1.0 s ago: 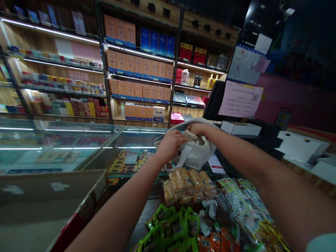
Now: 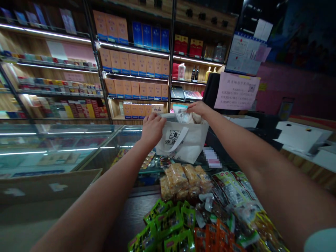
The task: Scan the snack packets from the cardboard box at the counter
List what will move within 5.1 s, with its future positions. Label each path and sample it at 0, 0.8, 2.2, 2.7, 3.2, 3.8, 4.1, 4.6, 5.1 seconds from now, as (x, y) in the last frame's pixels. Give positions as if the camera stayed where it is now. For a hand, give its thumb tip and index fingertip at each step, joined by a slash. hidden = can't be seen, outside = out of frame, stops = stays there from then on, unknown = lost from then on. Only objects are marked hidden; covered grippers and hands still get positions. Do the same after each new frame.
white tote bag: (182, 140) (180, 141) hidden (176, 138) (177, 136) (182, 134) (180, 135) (187, 134) (187, 134)
white and teal wet wipes pack: (183, 114) (201, 99) (263, 185) (193, 143) (197, 138) (196, 137) (193, 140) (231, 183) outside
clear bottle with red cap: hidden hidden hidden hidden hidden (155, 121) (151, 155) (155, 150) (160, 151)
left hand: (163, 125)/(167, 123) (157, 133)/(160, 124) unknown
right hand: (183, 110)/(184, 109) (208, 100)/(208, 94) (271, 180)/(262, 175) (191, 128)/(191, 124) (196, 130)/(196, 126) (195, 129)/(197, 125) (194, 128)/(196, 123) (241, 169)/(235, 149) outside

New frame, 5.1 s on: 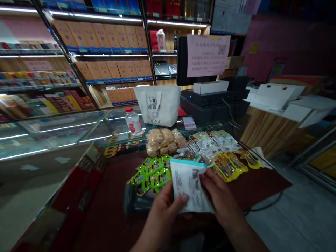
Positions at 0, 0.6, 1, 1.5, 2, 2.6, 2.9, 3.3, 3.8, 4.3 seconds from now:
white and teal wet wipes pack: (190, 185) outside outside outside (195, 236) (197, 246) outside outside outside outside
left hand: (187, 195)/(186, 183) (199, 241)/(200, 216) outside/(198, 234) (180, 211)/(178, 216) (188, 221)/(189, 217) (203, 228)/(197, 207) (205, 227)/(196, 203) (205, 225)/(198, 208) outside outside
right hand: (199, 171)/(192, 169) outside outside/(206, 244) outside (202, 246)/(204, 251) outside outside outside outside (194, 222)/(195, 222)

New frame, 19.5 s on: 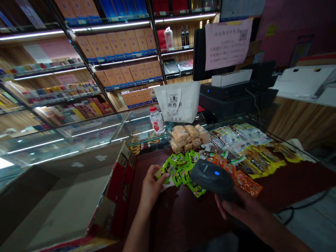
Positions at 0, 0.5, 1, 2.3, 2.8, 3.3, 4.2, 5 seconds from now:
dark handheld barcode scanner: (215, 182) (197, 176) (198, 179) (207, 180) (207, 179) (208, 178) (201, 176) (190, 151)
green snack packet: (165, 172) (165, 170) (167, 166) (78, 151) hidden hidden hidden hidden
left hand: (168, 173)/(161, 170) (166, 173)/(160, 173) (167, 173)/(161, 177) (75, 160)/(71, 160) unknown
right hand: (220, 199)/(218, 205) (202, 188)/(202, 196) (203, 192)/(200, 191) (210, 198)/(211, 204) unknown

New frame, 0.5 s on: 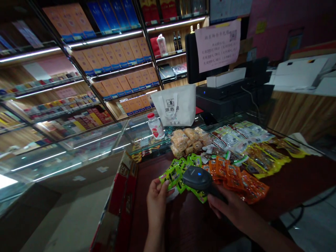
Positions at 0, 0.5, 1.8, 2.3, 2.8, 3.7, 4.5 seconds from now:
dark handheld barcode scanner: (200, 181) (201, 185) (211, 185) (211, 184) (212, 183) (205, 181) (192, 155)
green snack packet: (168, 178) (170, 173) (78, 167) hidden hidden hidden hidden
left hand: (169, 180)/(164, 181) (170, 181)/(164, 185) (76, 176)/(71, 176) unknown
right hand: (207, 195)/(208, 202) (208, 198)/(205, 197) (216, 204)/(218, 210) unknown

